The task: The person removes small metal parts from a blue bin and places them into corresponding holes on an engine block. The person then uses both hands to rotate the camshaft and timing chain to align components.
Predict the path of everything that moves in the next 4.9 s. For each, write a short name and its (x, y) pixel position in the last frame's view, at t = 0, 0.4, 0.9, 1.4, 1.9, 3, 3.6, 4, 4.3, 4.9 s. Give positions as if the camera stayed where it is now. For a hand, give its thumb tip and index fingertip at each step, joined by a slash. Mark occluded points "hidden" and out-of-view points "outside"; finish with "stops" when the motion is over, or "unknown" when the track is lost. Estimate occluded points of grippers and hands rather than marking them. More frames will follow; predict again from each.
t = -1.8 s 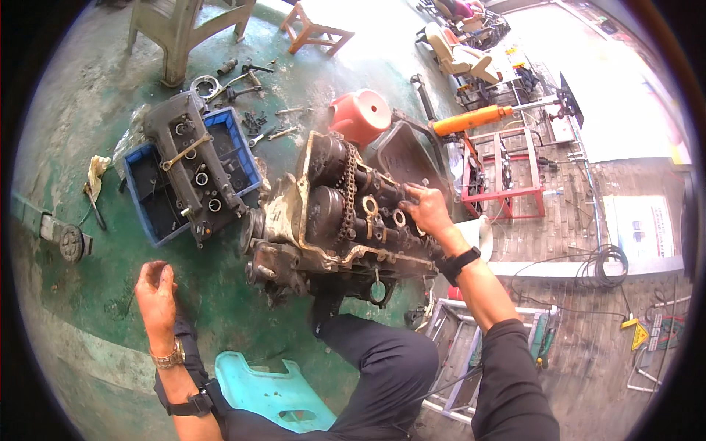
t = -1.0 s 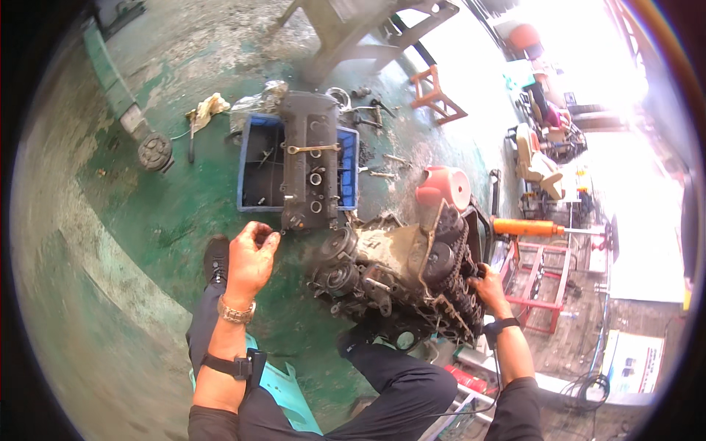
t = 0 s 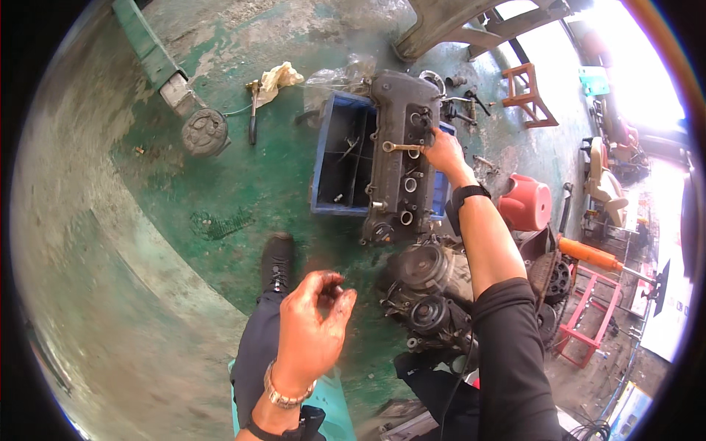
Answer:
small metal camshaft bearing cap: (429, 136) (420, 133) (427, 138) (397, 298) (427, 323) (425, 339) (574, 345) (547, 331) stops
left hand: (349, 292)/(341, 281) (336, 307)/(329, 290) (356, 295)/(345, 281) (390, 318)/(388, 271) (419, 334)/(429, 313) (423, 344)/(434, 314) (382, 294)/(382, 267) (384, 287)/(380, 263) (387, 289)/(381, 266) (389, 292)/(383, 268)
right hand: (420, 148)/(431, 128) (410, 139)/(423, 126) (420, 144)/(430, 138) (411, 305)/(419, 272) (439, 338)/(446, 310) (449, 352)/(428, 336) (571, 340)/(570, 336) (547, 331)/(548, 330) (545, 328)/(548, 327) (537, 335)/(549, 323)

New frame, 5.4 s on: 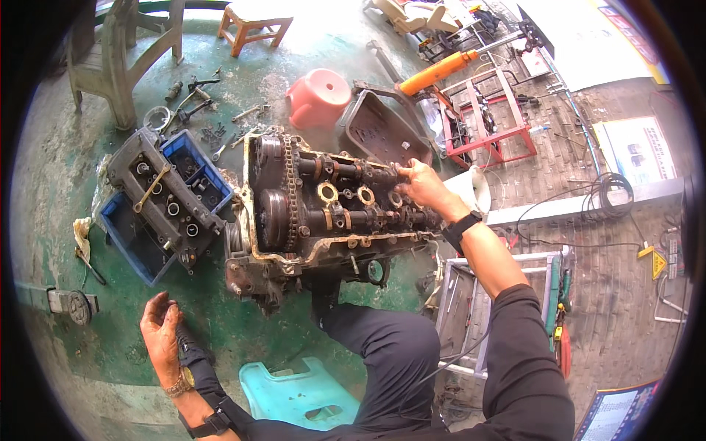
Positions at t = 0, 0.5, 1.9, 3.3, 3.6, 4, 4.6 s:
dark metal camshaft bearing cap: hidden hidden (136, 179) (105, 147) (165, 122) (438, 154) (423, 175)
left hand: (173, 305)/(166, 293) (178, 308)/(169, 294) (154, 322)/(150, 314) (156, 317)/(151, 311) (164, 310)/(158, 303) (169, 302)/(165, 296) (174, 297)/(170, 291)
right hand: (400, 188)/(398, 168) (404, 192)/(403, 173) (157, 185)/(157, 163) (131, 142)/(133, 126) (212, 123)/(220, 100) (427, 168)/(434, 149) (421, 184)/(424, 169)

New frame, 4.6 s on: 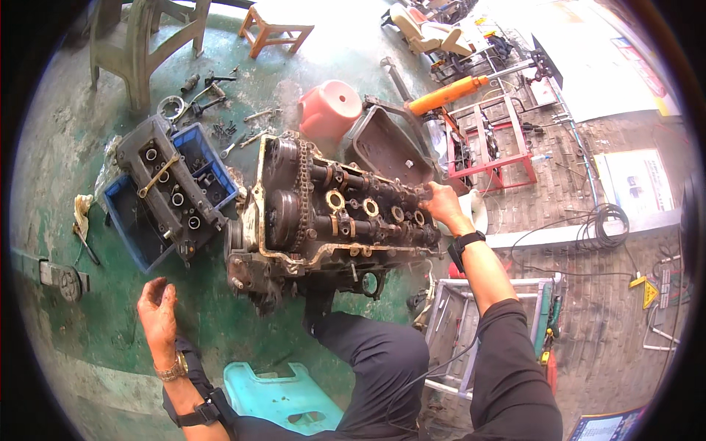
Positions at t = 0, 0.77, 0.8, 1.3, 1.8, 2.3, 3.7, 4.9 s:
dark metal camshaft bearing cap: (426, 193) (427, 194) (427, 194) (425, 196) (426, 197) (422, 194) (409, 192) (402, 187)
left hand: (171, 286)/(166, 280) (172, 286)/(167, 280) (172, 286)/(168, 280) (171, 287)/(167, 281) (167, 290)/(162, 284) (172, 291)/(169, 285) (271, 169)/(235, 178) (290, 192)/(241, 189)
right hand: (422, 202)/(427, 188) (425, 202)/(426, 186) (425, 200)/(425, 186) (421, 207)/(423, 193) (423, 205)/(426, 197) (417, 208)/(422, 200) (406, 197)/(406, 185) (404, 188)/(402, 180)

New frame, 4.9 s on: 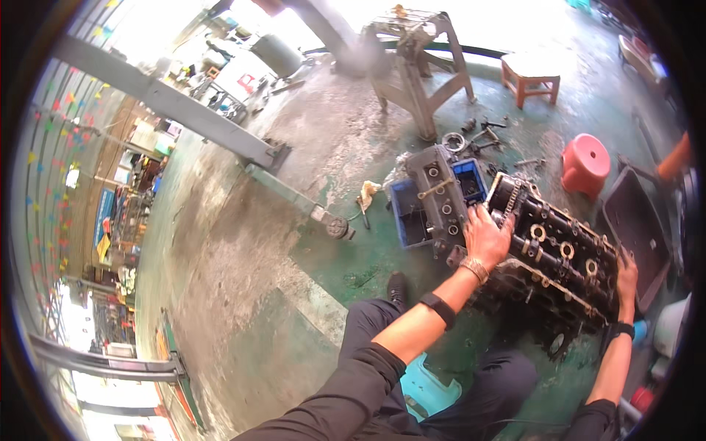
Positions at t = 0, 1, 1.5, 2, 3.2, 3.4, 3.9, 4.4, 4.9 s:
dark metal camshaft bearing cap: (620, 256) (618, 258) (618, 259) (619, 258) (619, 255) (620, 256) (619, 259) (636, 268) (628, 268)
left hand: (510, 218)/(480, 207) (507, 221)/(481, 211) (499, 222)/(474, 213) stops
right hand: (620, 257)/(623, 248) (618, 263)/(620, 249) (612, 269)/(619, 251) (612, 268)/(615, 250) (612, 273)/(617, 248) (613, 274)/(616, 249) (612, 274)/(621, 250) (627, 275)/(636, 258) (623, 277)/(627, 257)

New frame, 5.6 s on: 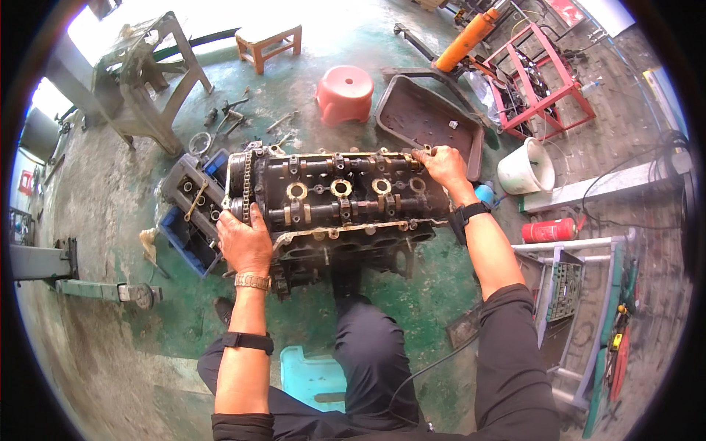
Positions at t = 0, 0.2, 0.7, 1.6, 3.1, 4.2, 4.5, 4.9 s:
right hand: (413, 153)/(428, 159) (409, 152)/(427, 157) (419, 159)/(423, 150) (411, 176)/(409, 156) (389, 175)/(389, 142) (375, 173)/(375, 140) (354, 163)/(349, 145) (351, 164)/(344, 148)

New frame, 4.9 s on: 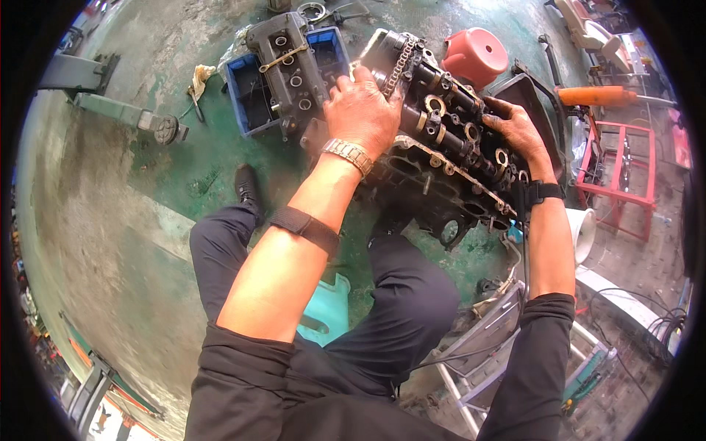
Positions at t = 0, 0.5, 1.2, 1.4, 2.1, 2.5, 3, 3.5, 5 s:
left hand: (397, 93)/(359, 77) (396, 91)/(358, 69) (390, 91)/(355, 72) (385, 90)/(349, 71) (376, 85)/(341, 74) stops
right hand: (484, 120)/(481, 101) (482, 119)/(480, 101) (473, 106)/(486, 81) (435, 92)/(447, 82) (442, 93)/(461, 69) (506, 147)/(516, 128) (498, 142)/(505, 127) (498, 140)/(502, 126) (489, 190)/(499, 170)

